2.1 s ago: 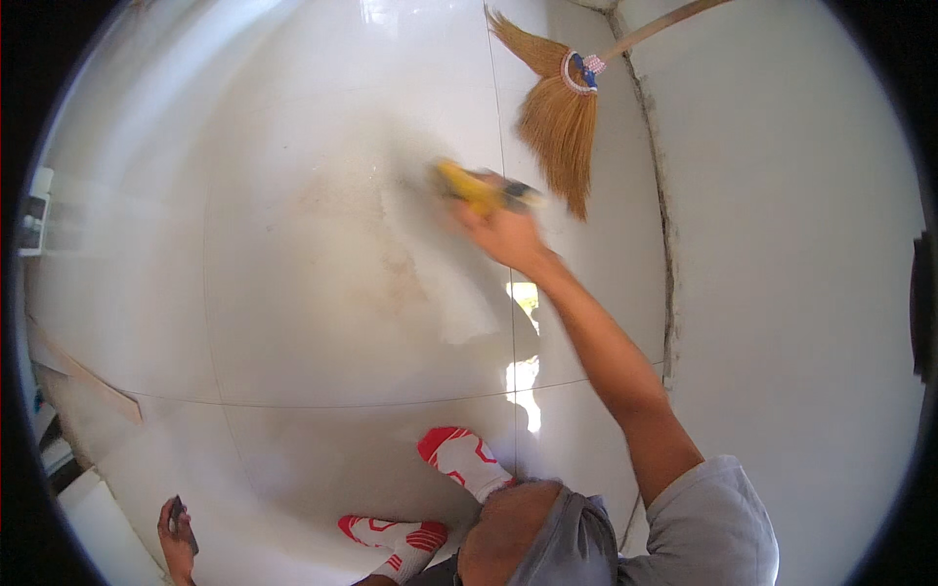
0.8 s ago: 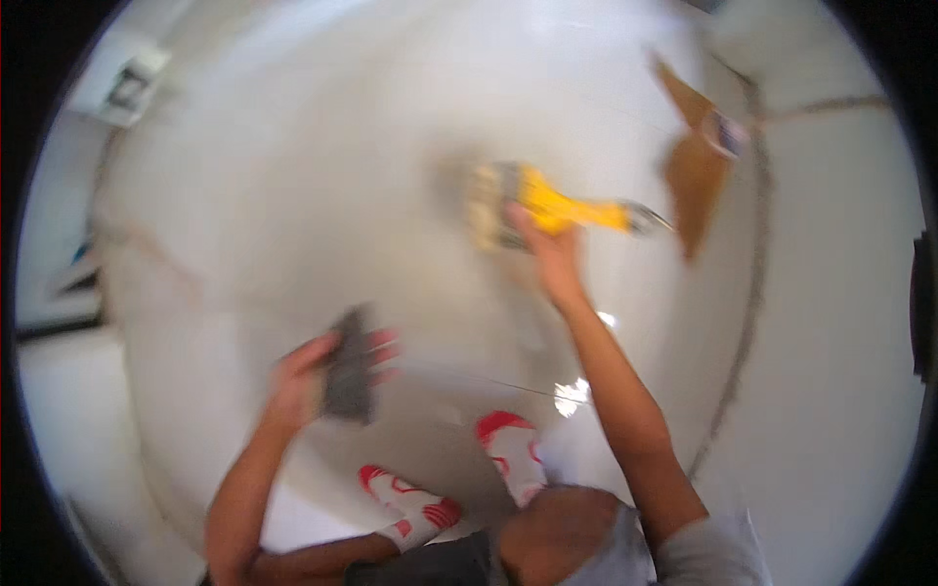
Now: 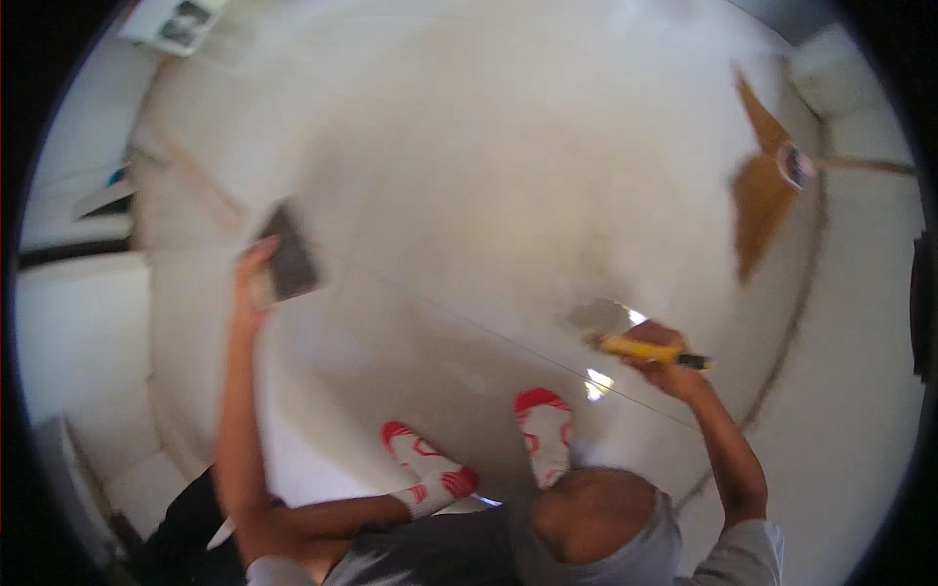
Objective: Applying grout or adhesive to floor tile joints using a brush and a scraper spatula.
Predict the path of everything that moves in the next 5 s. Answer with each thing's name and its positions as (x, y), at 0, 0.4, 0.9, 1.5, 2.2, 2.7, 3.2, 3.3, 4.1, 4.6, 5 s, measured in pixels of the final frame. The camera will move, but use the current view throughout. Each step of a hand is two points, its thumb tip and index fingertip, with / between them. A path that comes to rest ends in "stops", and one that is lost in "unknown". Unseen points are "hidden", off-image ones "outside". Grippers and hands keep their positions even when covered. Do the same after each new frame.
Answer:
yellow paint brush: (639, 349) (603, 273) (424, 411) (382, 369) (429, 352) (452, 122) (556, 204) (555, 129) (651, 387) (516, 345) (574, 412)
dark metal scraper spatula: (284, 256) (205, 366) (236, 417) (232, 464) (246, 474) (238, 458) (235, 448) (236, 442) (222, 452) (222, 428) (221, 439)
left hand: (247, 258)/(263, 246) (196, 356)/(190, 346) (223, 420)/(219, 405) (234, 465)/(217, 432) (244, 481)/(232, 444) (236, 460)/(223, 425) (234, 438)/(225, 417) (234, 431)/(224, 410) (223, 437)/(215, 418) (221, 419)/(212, 391) (222, 428)/(213, 405)
right hand: (622, 361)/(625, 345) (625, 294)/(617, 273) (439, 403)/(420, 384) (395, 362)/(384, 343) (436, 357)/(438, 342) (467, 152)/(475, 141) (560, 235)/(559, 216) (568, 149)/(574, 139) (633, 384)/(628, 360) (517, 351)/(502, 310) (574, 417)/(561, 380)

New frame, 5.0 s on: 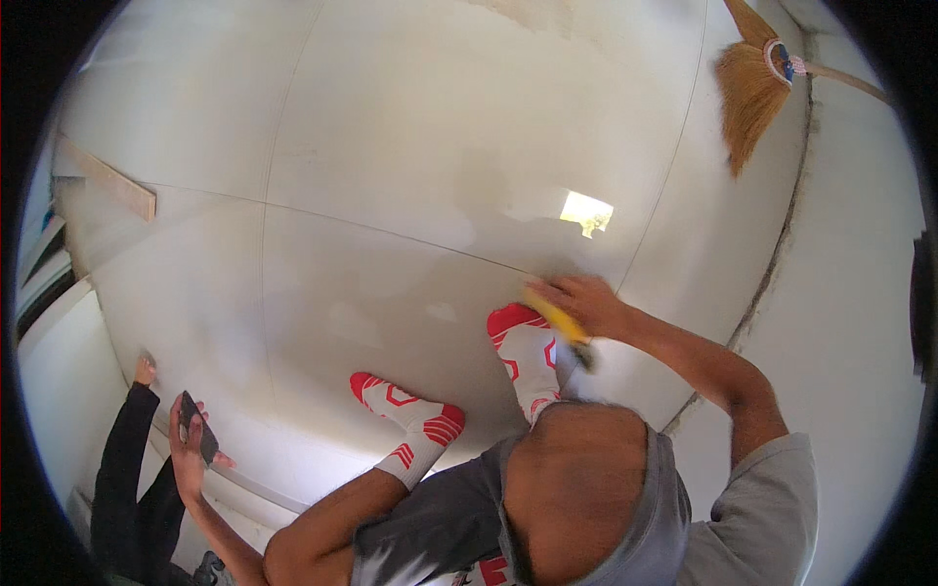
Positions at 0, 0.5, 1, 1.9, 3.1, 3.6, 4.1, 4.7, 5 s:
yellow paint brush: (557, 316) (613, 328) (340, 220) (545, 276) (300, 119) (277, 154) (303, 368) (402, 312) (347, 166)
dark metal scraper spatula: (198, 428) (207, 440) (212, 438) (259, 493) (267, 492) (264, 506) (262, 486) (271, 504) (205, 403)
left hand: (195, 415)/(183, 394) (203, 427)/(192, 409) (212, 428)/(197, 410) (254, 491)/(243, 480) (263, 483)/(253, 473) (263, 490)/(252, 481) (263, 478)/(251, 468) (268, 495)/(255, 485) (215, 410)/(201, 392)
right hand: (558, 322)/(536, 281) (605, 329)/(584, 292) (356, 236)/(321, 205) (530, 287)/(508, 274) (313, 131)/(310, 121) (295, 170)/(299, 158) (314, 344)/(312, 340) (405, 292)/(387, 278) (353, 180)/(345, 161)

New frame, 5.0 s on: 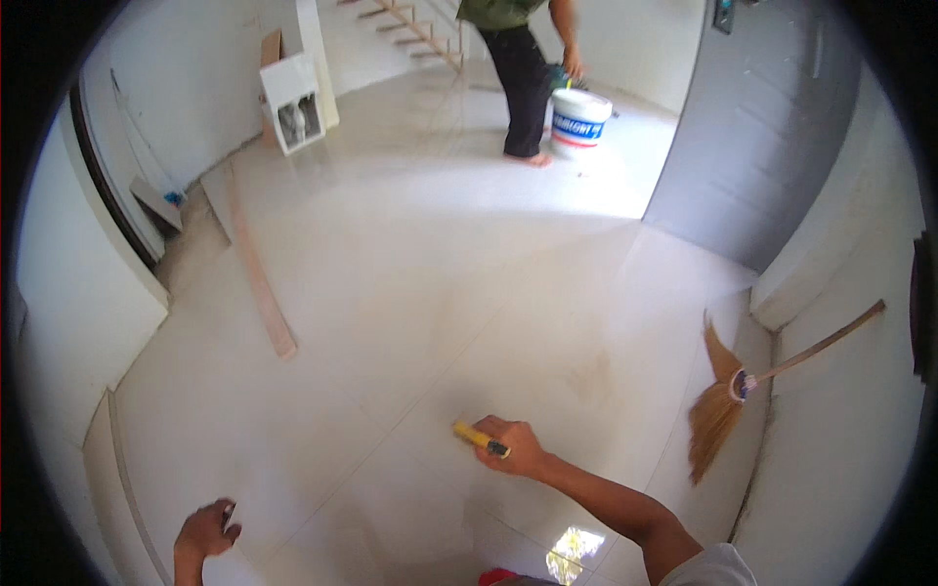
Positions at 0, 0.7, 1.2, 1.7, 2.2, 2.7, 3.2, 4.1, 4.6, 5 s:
yellow paint brush: (478, 437) (438, 291) (384, 277) outside (375, 458) (464, 336) (496, 369) outside (241, 530) outside
dark metal scraper spatula: (227, 516) (292, 246) (415, 536) (460, 564) (501, 584) (494, 584) (488, 585) outside outside outside
left hand: (236, 530)/(228, 505) (246, 240)/(273, 211) (388, 529)/(394, 527) outside outside outside outside (456, 563)/(450, 558) outside outside
right hand: (479, 448)/(477, 432) (356, 302)/(349, 227) (361, 317)/(362, 275) outside (375, 483)/(367, 461) (460, 363)/(445, 337) (491, 399)/(475, 374) outside (255, 537)/(236, 533) outside

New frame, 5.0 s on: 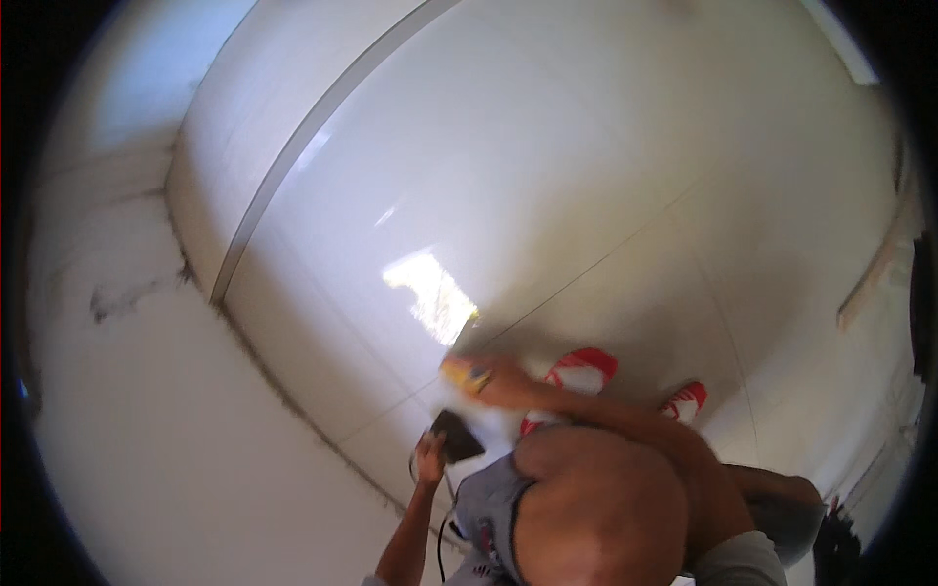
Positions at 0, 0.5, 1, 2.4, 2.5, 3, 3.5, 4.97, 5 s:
yellow paint brush: (466, 375) (742, 158) (744, 169) (774, 241) (769, 237) (771, 260) (762, 264) (725, 267) (674, 273)
dark metal scraper spatula: (454, 437) (459, 394) (432, 381) (543, 302) (563, 276) (617, 228) (641, 210) (555, 209) (543, 189)
left hand: (449, 430)/(451, 437) (446, 399)/(441, 406) (415, 379)/(417, 387) (540, 297)/(536, 285) (567, 267)/(555, 250) (633, 214)/(633, 195) (654, 197)/(647, 183) (569, 198)/(557, 194) (563, 186)/(550, 182)
right hand: (483, 376)/(466, 353) (719, 171)/(723, 138) (724, 191)/(725, 168) (745, 238)/(757, 213) (739, 234)/(749, 210) (742, 259)/(753, 236) (731, 266)/(741, 242) (665, 271)/(688, 234) (615, 294)/(626, 258)

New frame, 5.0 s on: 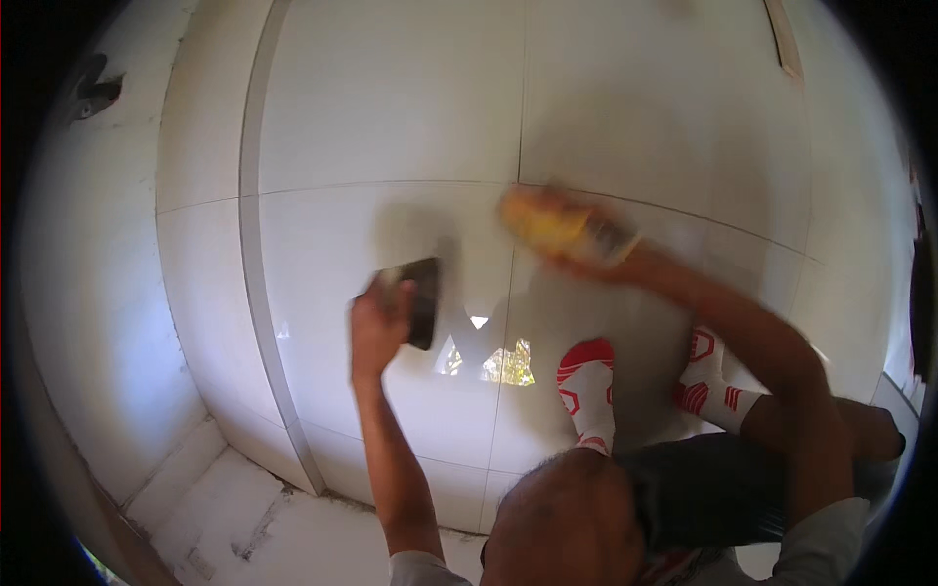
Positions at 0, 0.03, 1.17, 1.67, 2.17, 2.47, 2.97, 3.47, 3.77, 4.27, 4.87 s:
yellow paint brush: (557, 227) (518, 285) (387, 201) (580, 44) (469, 392) (531, 82) (491, 378) (729, 175) (702, 182) stops
dark metal scraper spatula: (413, 299) (384, 302) (402, 461) (367, 297) (368, 365) (412, 472) (416, 451) (476, 329) (561, 267) (542, 174) (531, 186)
left hand: (412, 283)/(407, 283) (392, 285)/(388, 285) (391, 461)/(396, 462) (379, 282)/(378, 282) (359, 380)/(354, 371) (402, 466)/(410, 462) (406, 457)/(420, 462) (460, 345)/(465, 330) (558, 271)/(549, 257) (381, 290)/(351, 287) (373, 296)/(341, 297)
right hand: (547, 254)/(527, 202) (526, 315)/(502, 279) (424, 213)/(427, 214) (575, 63)/(548, 29) (505, 390)/(485, 378) (566, 105)/(539, 77) (529, 351)/(495, 330) (735, 194)/(742, 179) (603, 283)/(607, 246) (538, 182)/(547, 197) (531, 190)/(542, 199)

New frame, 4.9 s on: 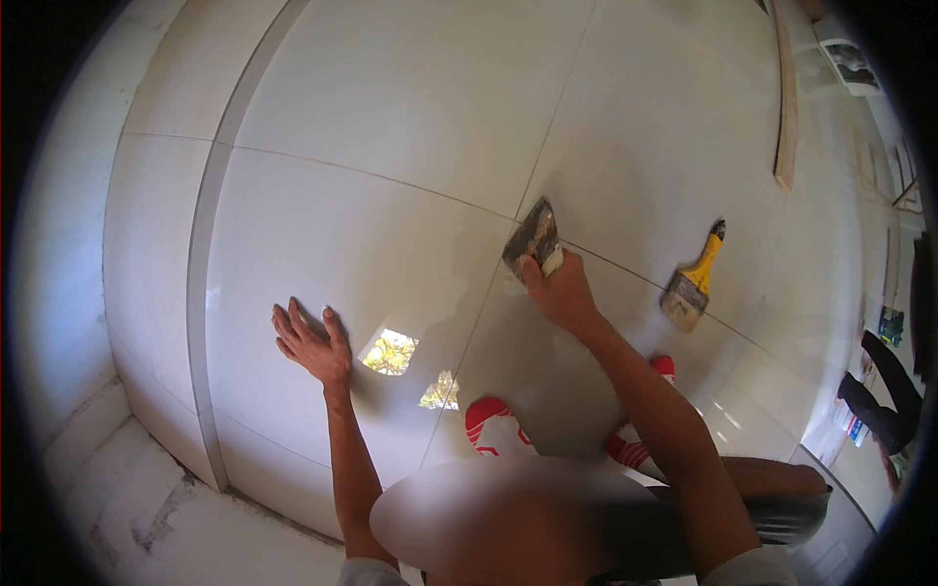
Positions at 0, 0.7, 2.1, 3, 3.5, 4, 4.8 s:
yellow paint brush: (695, 278) (695, 278) (520, 365) (473, 316) (465, 395) (444, 407) (235, 331)
dark metal scraper spatula: (533, 240) (558, 212) (301, 435) (303, 428) (298, 443) (304, 434) (302, 470)
left hand: (328, 311)/(292, 303) (331, 308)/(294, 300) (307, 426)/(280, 435) (307, 429)/(280, 438) (311, 426)/(283, 435) (311, 426)/(283, 436) (305, 455)/(280, 470)
right hand: (534, 246)/(539, 256) (537, 236)/(538, 245) (508, 397)/(506, 379) (471, 342)/(456, 320) (477, 387)/(462, 349) (438, 457)/(409, 443) (256, 333)/(219, 311)

